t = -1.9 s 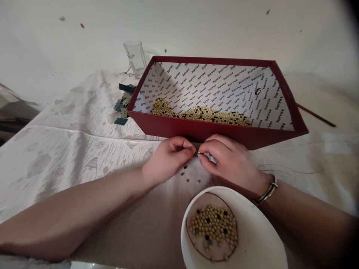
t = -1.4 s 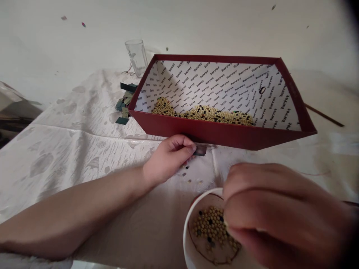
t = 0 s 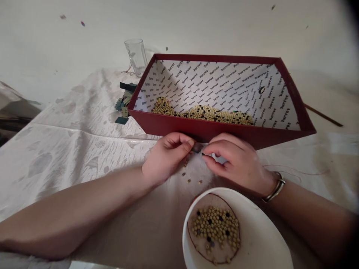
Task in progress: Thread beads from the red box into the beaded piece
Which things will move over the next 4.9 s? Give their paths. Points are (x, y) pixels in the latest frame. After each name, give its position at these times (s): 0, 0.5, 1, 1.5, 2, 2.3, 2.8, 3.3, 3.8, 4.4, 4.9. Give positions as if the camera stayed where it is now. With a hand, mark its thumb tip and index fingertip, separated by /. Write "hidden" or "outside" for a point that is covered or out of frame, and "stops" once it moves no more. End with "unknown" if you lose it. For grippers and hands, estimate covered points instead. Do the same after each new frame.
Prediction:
left hand: (194, 143)/(194, 146) (198, 146)/(196, 151) stops
right hand: (208, 156)/(205, 157) (206, 153)/(205, 155) (205, 153)/(203, 155) (204, 154)/(204, 157) (205, 153)/(205, 155) (207, 152)/(206, 152) (206, 153)/(206, 153) (205, 153)/(206, 152) (208, 152)/(206, 152) (207, 152)/(200, 145) (209, 153)/(204, 151)

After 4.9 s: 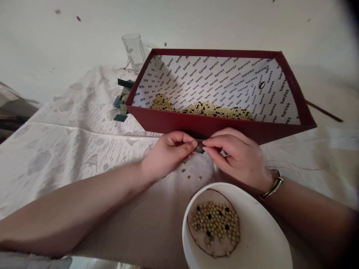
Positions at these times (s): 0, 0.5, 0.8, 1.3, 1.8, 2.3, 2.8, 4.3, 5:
black bead: (203, 146) (198, 147) (204, 143) (216, 230) (230, 241) stops
yellow bead: hidden hidden hidden hidden hidden hidden (195, 149) (233, 161) hidden
yellow bead: hidden hidden hidden hidden hidden hidden (196, 168) (196, 168) (199, 154)
left hand: (198, 143)/(197, 148) (197, 142)/(195, 149) (197, 142)/(195, 147) (189, 135)/(188, 141) (188, 135)/(189, 140) (189, 136)/(189, 139) (198, 141)/(196, 147) (196, 141)/(194, 146) (192, 137)/(192, 142)
right hand: (208, 149)/(203, 147) (204, 151)/(203, 152) (210, 146)/(207, 145) (229, 221)/(222, 217) (203, 157)/(191, 153) (198, 153)/(197, 152) (202, 152)/(200, 154) (236, 165)/(232, 170) (200, 172)/(198, 175)

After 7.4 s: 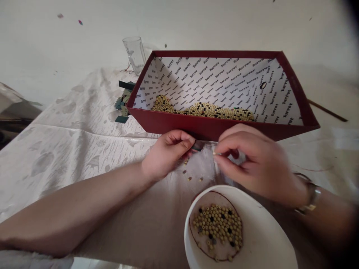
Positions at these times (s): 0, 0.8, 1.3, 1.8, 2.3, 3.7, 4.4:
yellow bead: (190, 178) (196, 161) (201, 149) (198, 144) (200, 147) stops
right hand: (220, 156)/(220, 157) (195, 181)/(190, 186) (206, 152)/(201, 150) (205, 150)/(200, 146) (205, 149)/(201, 147) (203, 149)/(203, 151) (205, 149)/(205, 150)

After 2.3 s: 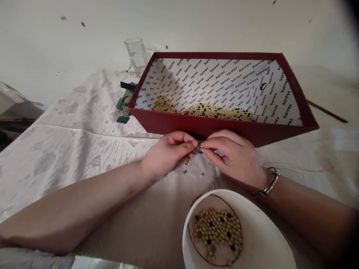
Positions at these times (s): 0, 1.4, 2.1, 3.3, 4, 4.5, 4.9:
yellow bead: (202, 175) (202, 175) (202, 175) (202, 175) (201, 171) (202, 154) (203, 150)
left hand: (197, 142)/(197, 147) (198, 143)/(197, 147) (199, 144)/(198, 148) (199, 143)/(197, 149) (198, 142)/(196, 148) (203, 149)/(199, 154) (201, 147)/(197, 153)

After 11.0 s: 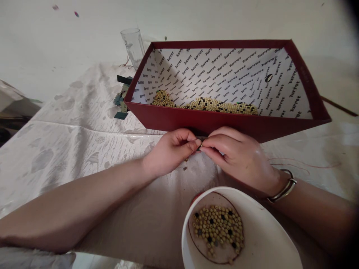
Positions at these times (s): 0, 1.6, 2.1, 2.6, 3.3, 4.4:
yellow bead: (201, 146) (222, 151) hidden hidden hidden hidden
left hand: (202, 143)/(197, 149) (195, 134)/(192, 142) (191, 132)/(189, 139) (192, 132)/(190, 139) (192, 133)/(191, 140) (200, 142)/(195, 148)
right hand: (207, 148)/(205, 150) (227, 157)/(223, 160) (217, 154)/(208, 154) (200, 162)/(193, 162) (199, 155)/(197, 156) (210, 145)/(207, 146)

